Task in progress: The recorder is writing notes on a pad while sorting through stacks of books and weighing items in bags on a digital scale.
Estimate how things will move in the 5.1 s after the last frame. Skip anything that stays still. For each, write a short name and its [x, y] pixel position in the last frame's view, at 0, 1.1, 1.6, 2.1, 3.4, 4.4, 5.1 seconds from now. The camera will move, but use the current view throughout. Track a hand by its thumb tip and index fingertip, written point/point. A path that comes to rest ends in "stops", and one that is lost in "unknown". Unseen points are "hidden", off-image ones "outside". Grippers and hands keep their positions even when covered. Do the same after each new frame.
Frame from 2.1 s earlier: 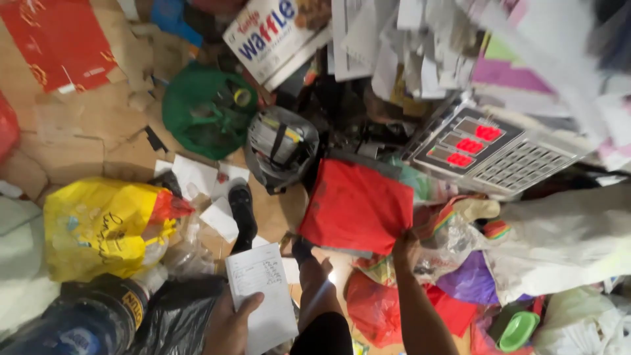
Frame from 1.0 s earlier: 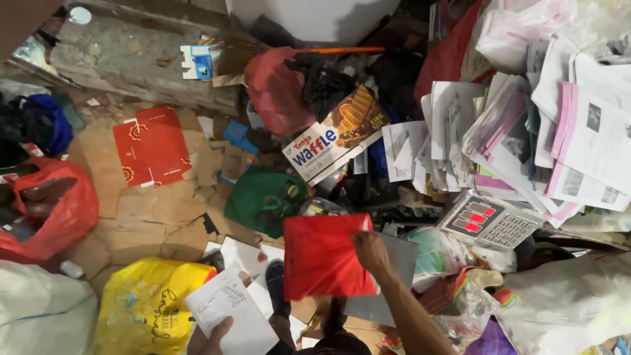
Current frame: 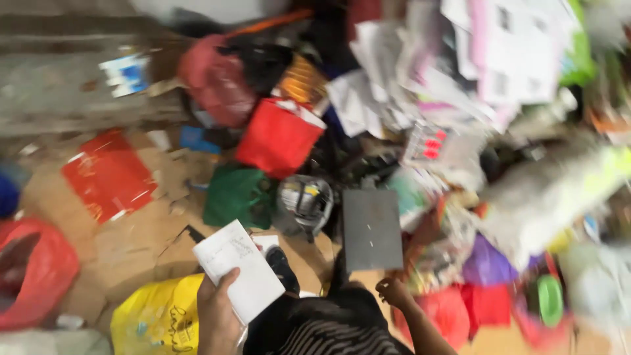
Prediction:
white notepad: [239, 270] [413, 293] hidden hidden [388, 282] [324, 267] [324, 260]
striped plastic bag of shoes: [441, 242] [441, 242] [446, 215] [443, 230] [460, 263] [426, 245] [444, 235]
left hand: [237, 271]/[233, 253] [410, 288]/[399, 279] unknown
right hand: [378, 289]/[375, 290] [456, 263]/[454, 264] [450, 210]/[460, 191] [452, 254]/[457, 260] [476, 337]/[472, 331] [417, 299]/[423, 304] [434, 265]/[447, 271]

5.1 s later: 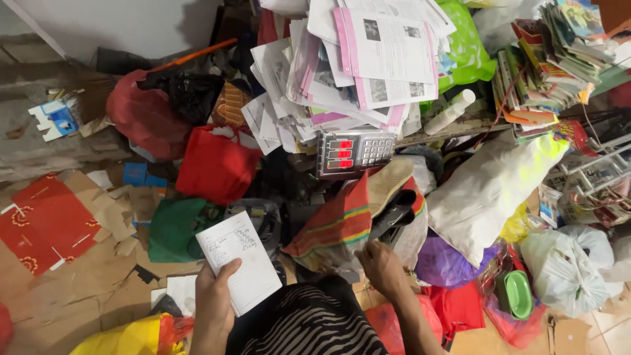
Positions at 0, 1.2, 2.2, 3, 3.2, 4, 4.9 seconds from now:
white notepad: [239, 262] [297, 286] [299, 280] [334, 263] [326, 255] [310, 250] [310, 271]
striped plastic bag of shoes: [363, 225] [346, 246] [356, 252] [369, 249] [367, 244] [359, 252] [353, 252]
left hand: [237, 261]/[235, 248] [301, 283]/[301, 276] [307, 276]/[300, 274] [334, 253]/[340, 252] [326, 249]/[327, 240] [307, 243]/[308, 240] [307, 263]/[303, 266]
right hand: [354, 254]/[367, 258] [307, 317]/[296, 302] [317, 325]/[304, 306] [322, 322]/[313, 300] [344, 305]/[334, 290] [379, 240]/[382, 232] [399, 235]/[398, 229]

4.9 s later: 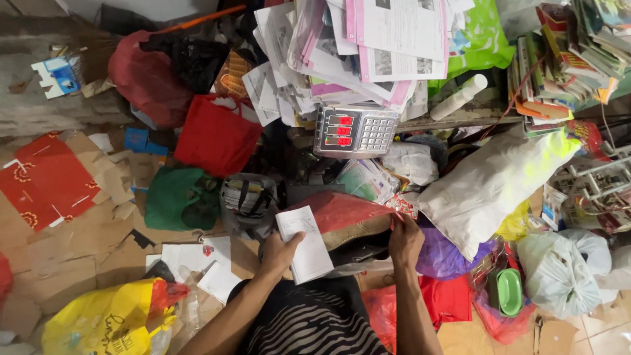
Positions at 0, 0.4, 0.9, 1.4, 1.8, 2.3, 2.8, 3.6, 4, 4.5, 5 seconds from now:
white notepad: [305, 245] [311, 231] [329, 223] [313, 226] [286, 225] [285, 221] [261, 231] [294, 232] [289, 230] [297, 234] [361, 251]
striped plastic bag of shoes: [350, 230] [356, 221] [370, 212] [362, 215] [344, 223] [351, 221] [324, 236] [350, 198] [357, 198] [375, 200] [375, 200]
left hand: [303, 235]/[299, 238] [311, 222]/[306, 226] [329, 214]/[323, 213] [314, 217]/[311, 220] [284, 215]/[282, 219] [282, 211]/[282, 218] [258, 221]/[258, 225] [291, 221]/[292, 222] [287, 220]/[289, 221] [294, 223]/[294, 221] [358, 238]/[355, 233]
right hand: [399, 217]/[398, 212] [393, 203]/[398, 190] [390, 227]/[424, 224] [377, 230]/[393, 202] [381, 254]/[376, 249] [374, 233]/[373, 230] [348, 285]/[346, 280] [382, 209]/[381, 207] [394, 205]/[393, 201] [417, 209]/[420, 200] [420, 235]/[416, 229]

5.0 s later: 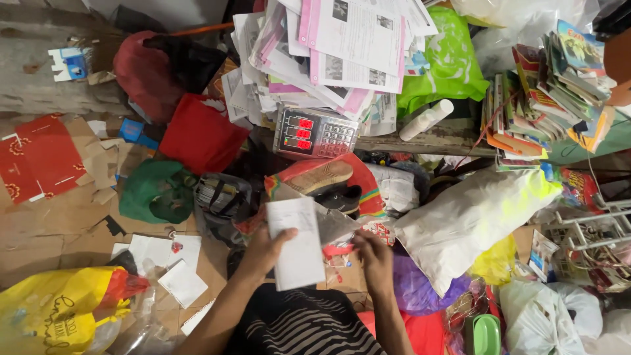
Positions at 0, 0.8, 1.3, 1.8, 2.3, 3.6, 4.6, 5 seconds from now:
white notepad: [296, 244] [310, 251] [236, 207] [262, 211] [273, 219] [246, 249] [233, 247] [233, 252]
blue pen: hidden [341, 278] [319, 224] [333, 224] [340, 228] [308, 288] [324, 223] [313, 229]
left hand: [292, 229]/[295, 225] [313, 245]/[320, 238] [225, 194]/[250, 196] [253, 216]/[261, 197] [266, 222]/[274, 203] [238, 251]/[246, 237] [226, 252]/[235, 241] [225, 253]/[232, 242]
right hand: [364, 239]/[362, 234] [334, 266]/[325, 254] [330, 226]/[326, 227] [332, 220]/[326, 213] [346, 221]/[332, 214] [297, 268]/[297, 258] [306, 222]/[316, 213] [300, 227]/[309, 218]

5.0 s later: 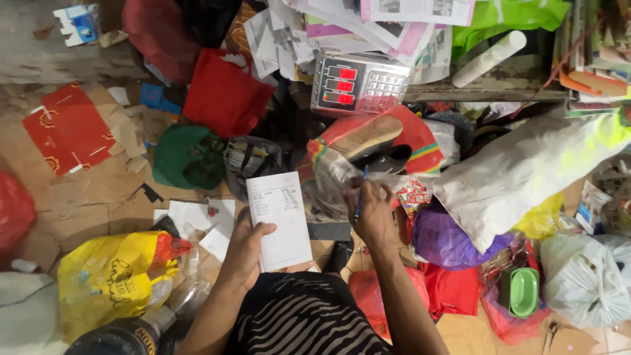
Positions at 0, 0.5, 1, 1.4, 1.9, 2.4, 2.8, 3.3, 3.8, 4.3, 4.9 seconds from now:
white notepad: [279, 222] [275, 219] [285, 218] [293, 217] [304, 219] [309, 221] [304, 219] [301, 213] [281, 209] [219, 193] [175, 174]
blue pen: [360, 195] [381, 203] [394, 211] [363, 210] [394, 212] [405, 220] [404, 219] [406, 202] [357, 130] [349, 90] [354, 87]
left hand: [272, 223]/[276, 211] [267, 224]/[271, 208] [278, 221]/[283, 206] [284, 222]/[290, 206] [296, 225]/[301, 206] [301, 226]/[305, 207] [298, 224]/[302, 205] [294, 217]/[299, 201] [273, 214]/[277, 196] [211, 197]/[216, 184] [163, 178]/[173, 163]
right hand: [346, 193]/[355, 183] [367, 196]/[373, 189] [377, 202]/[384, 195] [361, 202]/[370, 190] [379, 203]/[383, 195] [393, 208]/[398, 201] [397, 206]/[398, 199] [396, 194]/[390, 192] [364, 138]/[364, 130] [353, 106]/[355, 95] [351, 104]/[359, 97]

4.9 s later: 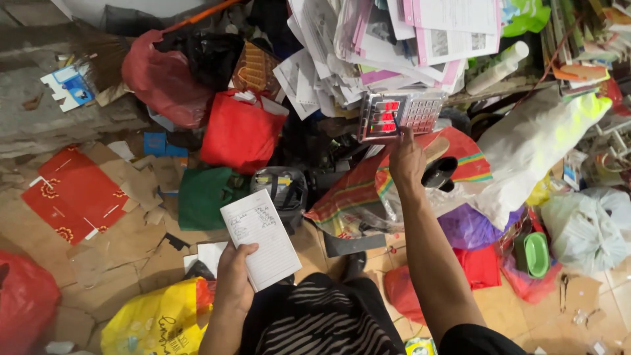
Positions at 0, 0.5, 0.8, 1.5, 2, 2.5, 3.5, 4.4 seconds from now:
white notepad: [260, 240] [259, 240] [269, 240] [417, 248] [416, 240] [412, 249] [411, 262] [404, 258]
striped plastic bag of shoes: [394, 187] [394, 187] [394, 187] [394, 187] [388, 189] [398, 222] [396, 216] [392, 207]
blue pen: [395, 122] [395, 122] [391, 125] [502, 177] [465, 184] [475, 206] [493, 197] [465, 191]
left hand: [254, 247]/[254, 229] [252, 246]/[253, 229] [264, 247]/[265, 232] [409, 251]/[401, 228] [416, 249]/[404, 239] [409, 260]/[403, 242] [407, 272]/[395, 261] [403, 263]/[390, 251]
right hand: [397, 138]/[401, 130] [394, 133]/[395, 125] [397, 136]/[398, 126] [484, 183]/[497, 180] [459, 193]/[461, 194] [466, 216]/[466, 216] [473, 200]/[472, 202] [459, 199]/[463, 200]

